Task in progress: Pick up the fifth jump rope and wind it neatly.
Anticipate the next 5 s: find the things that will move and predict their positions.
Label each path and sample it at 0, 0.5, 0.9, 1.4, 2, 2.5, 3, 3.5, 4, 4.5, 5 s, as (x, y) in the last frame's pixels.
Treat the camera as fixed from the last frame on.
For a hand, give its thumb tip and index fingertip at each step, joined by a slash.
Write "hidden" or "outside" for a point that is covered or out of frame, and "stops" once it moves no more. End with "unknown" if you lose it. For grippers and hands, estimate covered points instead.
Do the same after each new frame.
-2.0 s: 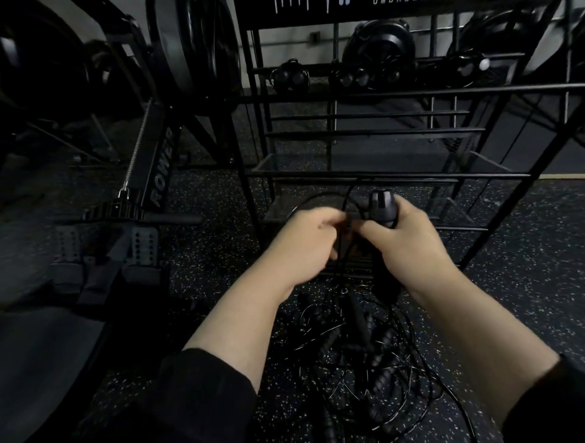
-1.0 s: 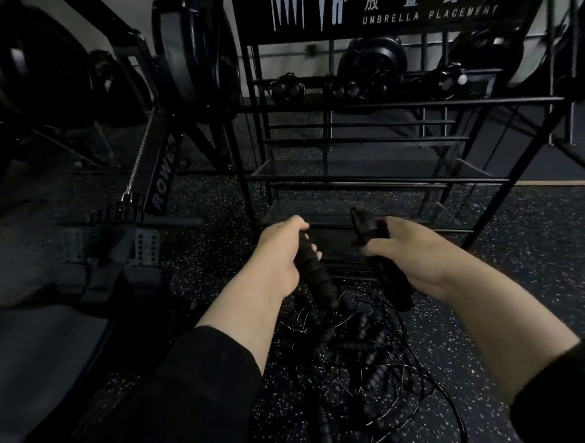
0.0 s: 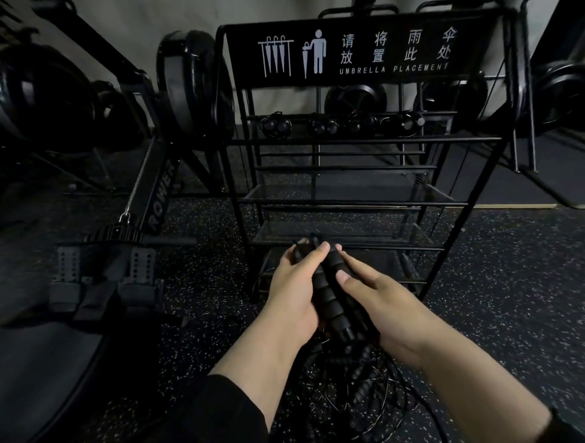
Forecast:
black jump rope with foam handles: (333, 290) (337, 274) (338, 261) (352, 250) (342, 263) (337, 311) (345, 289) (348, 263) (365, 245) (349, 251) (344, 303)
left hand: (331, 246)/(324, 244) (324, 229)/(328, 233) (299, 212)/(312, 232) (312, 232)/(327, 227) (321, 269)/(315, 283) (334, 300)/(320, 294) (338, 280)/(320, 280) (305, 253)/(295, 221) (303, 224)/(320, 212) (328, 268)/(325, 279) (340, 302)/(324, 289)
right hand: (337, 270)/(329, 246) (348, 250)/(314, 269) (351, 246)/(313, 260) (366, 241)/(322, 247) (339, 272)/(336, 258) (337, 323)/(328, 316) (343, 298)/(333, 281) (356, 259)/(340, 262) (383, 235)/(345, 245) (349, 260)/(344, 246) (339, 314)/(327, 296)

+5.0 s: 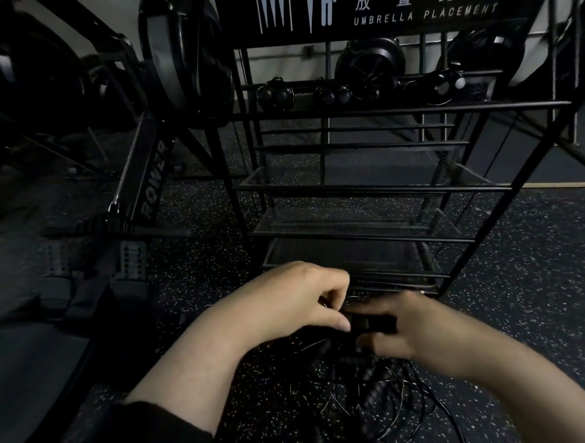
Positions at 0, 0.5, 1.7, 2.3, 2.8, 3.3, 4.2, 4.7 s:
black jump rope with foam handles: (358, 327) (346, 337) (337, 337) (333, 353) (365, 288) (384, 257) (346, 323) (361, 264)
left hand: (353, 325)/(333, 308) (367, 322)/(352, 306) (373, 308)/(361, 310) (380, 326)/(369, 329) (342, 284)/(352, 282) (350, 279)/(350, 296) (348, 294)/(334, 288) (328, 250)/(343, 264)
right hand: (353, 344)/(336, 314) (372, 334)/(336, 316) (359, 337)/(336, 323) (348, 337)/(365, 355) (377, 287)/(374, 313) (390, 255)/(397, 254) (371, 349)/(345, 293) (400, 275)/(364, 246)

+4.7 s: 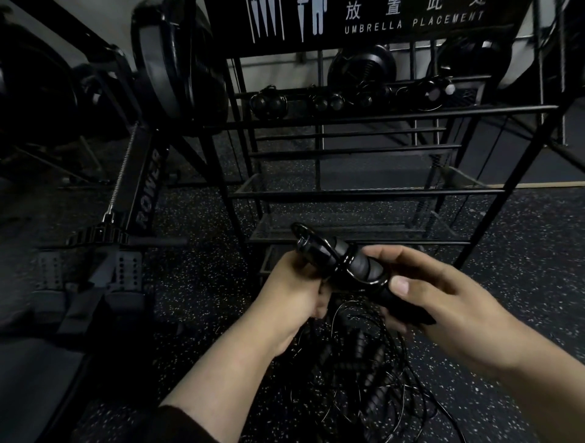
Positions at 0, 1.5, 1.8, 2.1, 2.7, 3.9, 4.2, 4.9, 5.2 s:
black jump rope with foam handles: (358, 272) (346, 344) (346, 284) (360, 244) (358, 277) (341, 297) (370, 232) (410, 198) (450, 183)
left hand: (325, 258)/(341, 273) (347, 315)/(333, 306) (332, 272)/(334, 290) (339, 261)/(356, 285) (342, 303)/(331, 315) (316, 301)/(321, 295) (320, 281)/(338, 269) (296, 254)/(311, 263) (265, 261)/(280, 268)
right hand: (397, 285)/(360, 255) (372, 361)/(350, 318) (394, 299)/(354, 283) (392, 273)/(368, 254) (368, 301)/(368, 262) (381, 333)/(348, 272) (403, 253)/(378, 239) (452, 227)/(425, 217) (494, 219)/(473, 204)

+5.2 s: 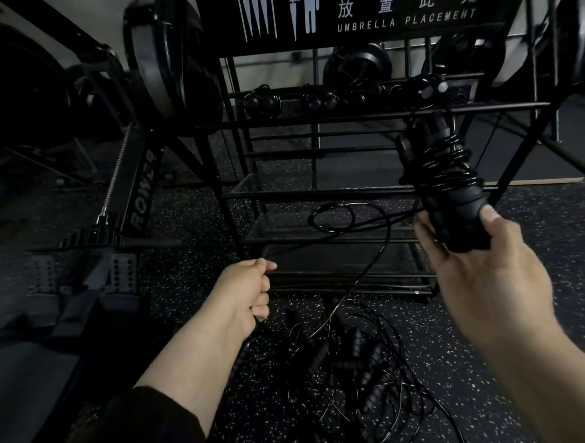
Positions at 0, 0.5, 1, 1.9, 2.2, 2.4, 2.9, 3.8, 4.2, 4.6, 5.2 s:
black jump rope with foam handles: (442, 181) (470, 164) (412, 190) (403, 197) (407, 195) (418, 189) (375, 224) (402, 203) (382, 218) (398, 214) (366, 235)
left hand: (260, 261)/(274, 268) (249, 265)/(265, 263) (316, 237)/(320, 243) (307, 247)/(303, 226) (319, 240)/(314, 238) (327, 249)/(323, 259) (327, 257)/(334, 263) (321, 247)/(325, 237) (331, 273)/(335, 273) (295, 247)/(301, 248) (345, 295)/(342, 291)
right hand: (486, 216)/(465, 202) (508, 208)/(481, 193) (456, 223)/(419, 204) (445, 222)/(405, 214) (448, 223)/(417, 211) (460, 218)/(429, 207) (409, 239)/(392, 228) (443, 228)/(406, 219) (423, 236)/(389, 229) (438, 232)/(411, 227) (404, 245)/(375, 244)

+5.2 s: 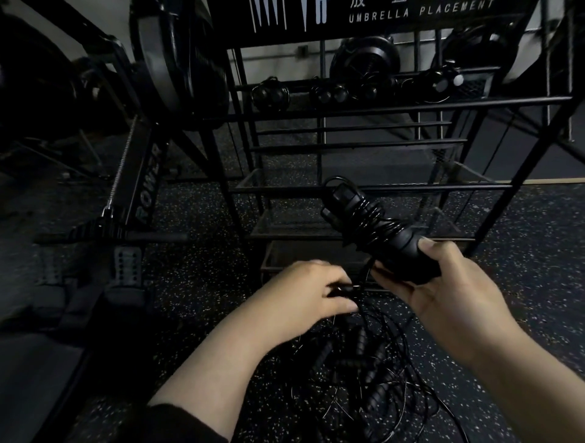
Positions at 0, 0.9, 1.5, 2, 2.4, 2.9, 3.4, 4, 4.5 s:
black jump rope with foam handles: (377, 232) (407, 218) (383, 230) (420, 223) (408, 223) (378, 237) (365, 276) (343, 317) (344, 291)
left hand: (354, 293)/(351, 289) (352, 280)/(326, 219) (336, 300)/(335, 300) (288, 221)/(303, 251) (296, 245)/(264, 227) (355, 272)/(363, 279) (347, 295)/(345, 301) (345, 301)/(331, 293) (339, 247)/(339, 267)
right hand: (416, 243)/(387, 241) (448, 237)/(422, 236) (422, 244)/(392, 245) (448, 240)/(450, 232) (444, 243)/(427, 239) (412, 248)/(379, 247) (372, 303)/(380, 265) (375, 339)/(360, 300) (398, 341)/(385, 288)

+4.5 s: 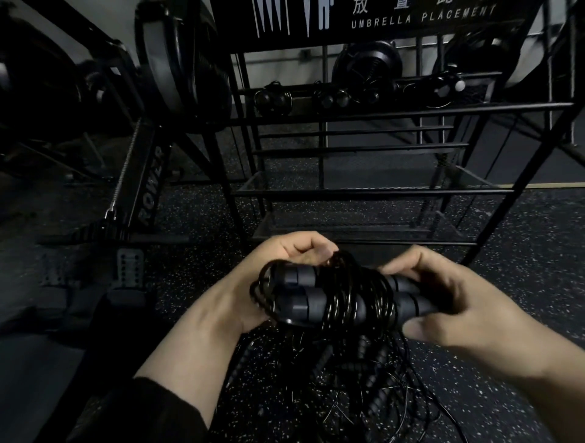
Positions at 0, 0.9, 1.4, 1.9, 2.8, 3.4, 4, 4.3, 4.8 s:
black jump rope with foam handles: (346, 296) (377, 258) (387, 261) (380, 268) (385, 269) (381, 266) (377, 275) (378, 273) (375, 269)
left hand: (340, 252)/(341, 272) (361, 251)/(361, 267) (374, 248)/(354, 277) (379, 258)/(373, 278) (375, 269)/(371, 289) (357, 249)/(377, 274) (386, 269)/(357, 216) (371, 256)/(362, 234) (357, 255)/(356, 236)
right hand: (399, 347)/(386, 293) (392, 273)/(389, 225) (365, 290)/(379, 226) (374, 280)/(369, 243) (368, 296)/(372, 243) (364, 282)/(370, 222) (368, 302)/(363, 242) (362, 292)/(372, 243) (362, 280)/(370, 234)

